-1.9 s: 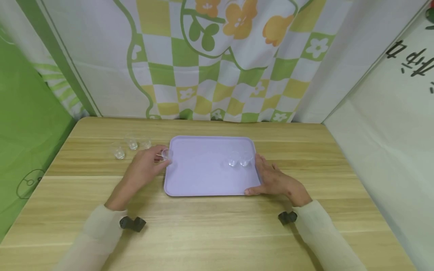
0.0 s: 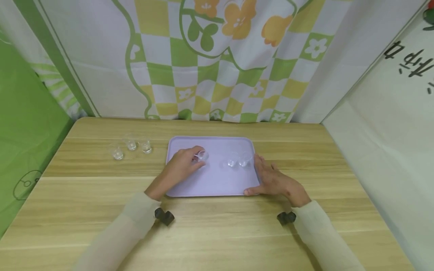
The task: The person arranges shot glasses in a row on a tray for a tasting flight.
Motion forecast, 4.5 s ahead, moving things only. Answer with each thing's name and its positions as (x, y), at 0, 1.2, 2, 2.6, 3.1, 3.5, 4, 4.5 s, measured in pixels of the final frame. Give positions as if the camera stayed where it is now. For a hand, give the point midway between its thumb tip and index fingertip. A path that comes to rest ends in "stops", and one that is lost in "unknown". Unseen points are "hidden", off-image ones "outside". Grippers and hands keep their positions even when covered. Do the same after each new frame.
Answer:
clear shot glass: (202, 157) (217, 157) (220, 158) stops
left hand: (208, 157) (222, 156) (225, 157) (226, 157) (226, 157) (225, 154) (217, 154) (205, 154)

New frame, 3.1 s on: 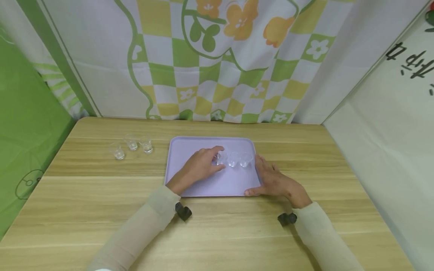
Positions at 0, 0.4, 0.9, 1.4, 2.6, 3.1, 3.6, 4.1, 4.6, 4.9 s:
left hand: (227, 158) (226, 154) (218, 154) (206, 155) (169, 153) (154, 151) (141, 146) (129, 144) (125, 143) (125, 143)

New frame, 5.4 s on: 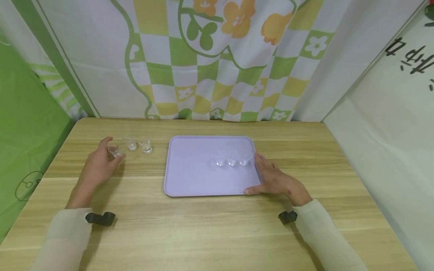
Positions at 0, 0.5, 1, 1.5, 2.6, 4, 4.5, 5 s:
clear shot glass: (117, 152) (116, 151) (115, 151) (114, 151) (124, 148) (155, 150) (169, 152) (178, 154)
left hand: (122, 146) (121, 147) (122, 149) (123, 149) (132, 148) (162, 151) (175, 152) (185, 154)

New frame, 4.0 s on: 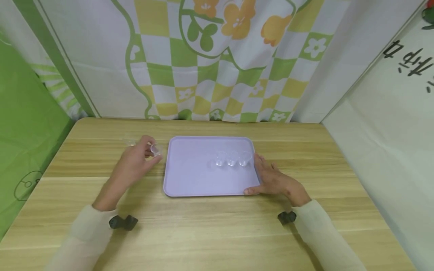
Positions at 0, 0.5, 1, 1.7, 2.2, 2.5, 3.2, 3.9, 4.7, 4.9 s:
clear shot glass: (155, 150) (169, 152) (178, 154) (191, 156) (197, 157) (200, 156) (205, 157) stops
left hand: (162, 151) (175, 152) (184, 154) (196, 157) (203, 157) (206, 157) (211, 157) stops

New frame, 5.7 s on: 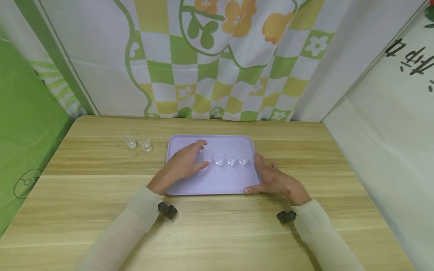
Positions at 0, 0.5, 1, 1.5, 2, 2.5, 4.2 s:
left hand: (211, 153) (205, 150) (195, 152) (181, 147) (166, 143) (152, 137) (136, 135)

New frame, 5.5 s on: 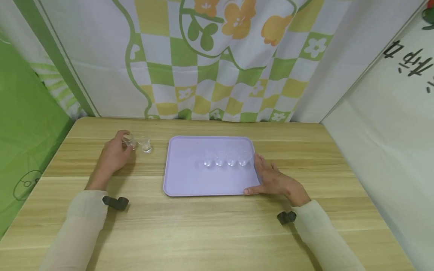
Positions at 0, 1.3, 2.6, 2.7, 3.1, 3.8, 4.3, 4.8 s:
clear shot glass: (130, 142) (124, 145) (151, 147) (154, 147) (165, 150) (181, 153) (187, 154) (192, 155)
left hand: (135, 138) (132, 143) (159, 148) (161, 148) (171, 151) (187, 155) (193, 155) (198, 155)

